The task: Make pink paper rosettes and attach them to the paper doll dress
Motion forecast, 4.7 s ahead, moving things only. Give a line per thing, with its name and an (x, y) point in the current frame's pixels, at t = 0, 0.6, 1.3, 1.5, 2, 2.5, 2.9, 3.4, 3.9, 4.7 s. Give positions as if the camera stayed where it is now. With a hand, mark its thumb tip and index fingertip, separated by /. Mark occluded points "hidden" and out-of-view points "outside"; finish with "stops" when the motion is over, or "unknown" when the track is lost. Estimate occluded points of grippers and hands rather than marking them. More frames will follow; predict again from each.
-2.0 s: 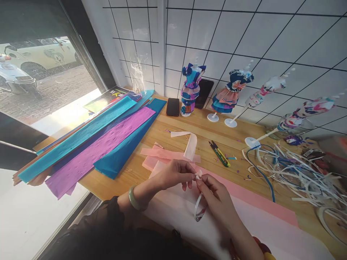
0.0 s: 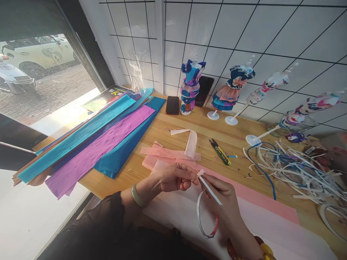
thin coil of white double-sided tape: (208, 214) (209, 218) (209, 211) (209, 210) (208, 215) (209, 217) (217, 220) (219, 217) (220, 219) (218, 216)
left hand: (196, 176)/(197, 180) (196, 174)/(197, 175) (201, 173)/(203, 174) (200, 173)/(204, 173) (200, 174)/(202, 175) (202, 177)/(203, 178) (200, 172)/(199, 180) (197, 172)/(200, 166) (195, 175)/(200, 177) (194, 173)/(198, 175)
right hand: (202, 182)/(198, 175) (200, 177)/(195, 172) (202, 174)/(199, 179) (202, 174)/(201, 179) (203, 174)/(199, 166) (203, 174)/(201, 175) (203, 173)/(200, 176) (205, 170)/(204, 176) (202, 171)/(201, 179) (200, 175)/(199, 182)

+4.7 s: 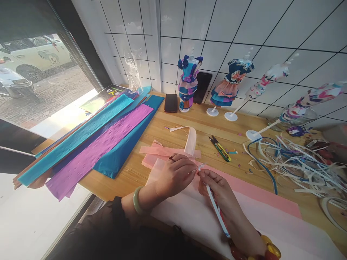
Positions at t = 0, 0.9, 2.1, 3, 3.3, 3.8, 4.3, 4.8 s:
pink pleated paper rosette: (200, 168) (202, 168) (207, 170) (206, 170) (206, 170) (205, 170) (202, 168) (196, 164)
thin coil of white double-sided tape: (219, 213) (224, 216) (213, 209) (210, 206) (210, 206) (211, 207) (209, 206) (196, 190)
left hand: (193, 170)/(197, 173) (196, 172)/(200, 174) (203, 173)/(208, 175) (199, 171)/(202, 165) (200, 176)/(204, 167) (201, 172)/(205, 168) (199, 172)/(200, 175) (196, 166)/(194, 169)
right hand: (200, 173)/(199, 179) (201, 173)/(201, 183) (203, 170)/(200, 170) (204, 171)/(205, 172) (203, 171)/(202, 172) (203, 171)/(202, 173) (202, 171)/(199, 165) (200, 170)/(196, 164)

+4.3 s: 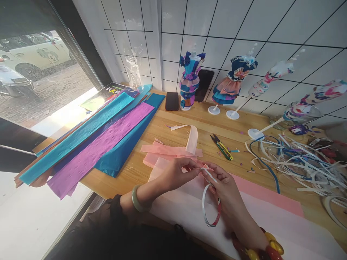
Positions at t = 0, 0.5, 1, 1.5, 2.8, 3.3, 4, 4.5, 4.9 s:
pink pleated paper rosette: (204, 167) (198, 162) (200, 166) (195, 161) (197, 167) (202, 175) (202, 174) (200, 168) (196, 163)
thin coil of white double-sided tape: (211, 205) (198, 189) (197, 189) (196, 187) (195, 186) (197, 189) (197, 189) (197, 189) (195, 187)
yellow and black thread snips: (222, 147) (222, 147) (222, 147) (222, 147) (233, 184) (218, 189) (214, 188) (212, 186) (223, 164)
left hand: (201, 171)/(201, 173) (197, 165)/(196, 167) (200, 170)/(197, 173) (194, 162)/(193, 165) (199, 168)/(197, 168) (203, 176)/(200, 176) (202, 174)/(201, 176) (200, 170)/(198, 170) (197, 164)/(196, 164)
right hand: (203, 170)/(201, 164) (202, 169)/(198, 163) (207, 177)/(199, 173) (200, 178)/(193, 173) (229, 174)/(230, 183) (219, 180)/(220, 191) (215, 179)/(216, 191) (214, 179)/(217, 189) (221, 162)/(219, 159)

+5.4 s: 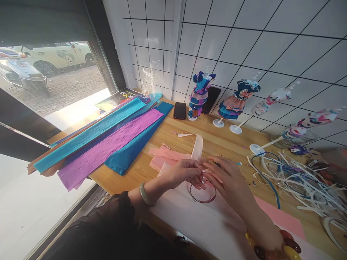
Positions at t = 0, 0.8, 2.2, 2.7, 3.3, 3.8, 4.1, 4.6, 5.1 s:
pink pleated paper rosette: (204, 170) (200, 166) (198, 159) (204, 163) (207, 178) (207, 177) (204, 173) (206, 177) (207, 180)
thin coil of white double-sided tape: (203, 191) (203, 191) (229, 159) (225, 164) (227, 162) stops
yellow and black thread snips: (217, 165) (230, 172) stops
left hand: (206, 173)/(204, 175) (198, 164)/(200, 169) (196, 157)/(195, 164) (200, 167)/(206, 168) (206, 180)/(209, 181) (207, 177)/(209, 171) (204, 174)/(206, 168) (204, 180)/(208, 168) (207, 178)/(206, 166)
right hand: (208, 174)/(203, 164) (207, 185)/(201, 180) (236, 159)/(228, 160) (225, 165)/(226, 155) (213, 183)/(210, 181) (213, 185)/(210, 182) (210, 184)/(207, 179) (209, 182)/(205, 179) (211, 180)/(207, 183)

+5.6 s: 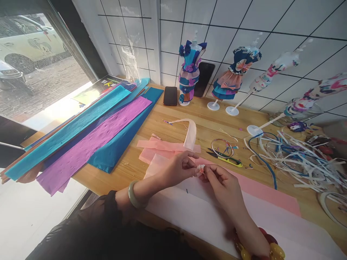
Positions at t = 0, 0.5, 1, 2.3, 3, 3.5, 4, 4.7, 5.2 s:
left hand: (203, 172)/(200, 160) (205, 176)/(201, 162) (199, 163)/(197, 154) (201, 168)/(199, 159) (199, 168)/(198, 160) (197, 168)/(198, 158) (196, 168)/(198, 158) (201, 168)/(199, 157) (201, 167)/(199, 157)
right hand: (205, 169)/(201, 174) (206, 168)/(201, 172) (209, 167)/(201, 166) (204, 170)/(199, 172) (204, 169)/(202, 173) (204, 168)/(203, 173) (205, 167)/(202, 172) stops

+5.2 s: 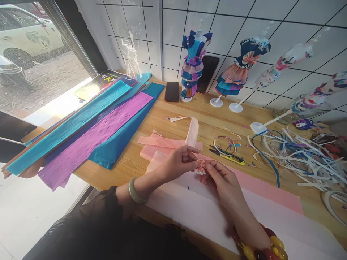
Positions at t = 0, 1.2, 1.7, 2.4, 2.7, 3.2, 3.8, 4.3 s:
left hand: (204, 164)/(201, 154) (198, 162)/(201, 159) (198, 163)/(199, 166) (200, 165)/(202, 166) (201, 165)/(202, 168) (201, 168)/(202, 163) (202, 168)/(203, 170) (201, 171)/(204, 169)
right hand: (207, 164)/(202, 168) (203, 166)/(203, 158) (202, 168)/(202, 158) (202, 167)/(202, 160) (206, 166)/(203, 159) (205, 167)/(202, 165) (204, 168)/(203, 168) (205, 168)/(203, 170)

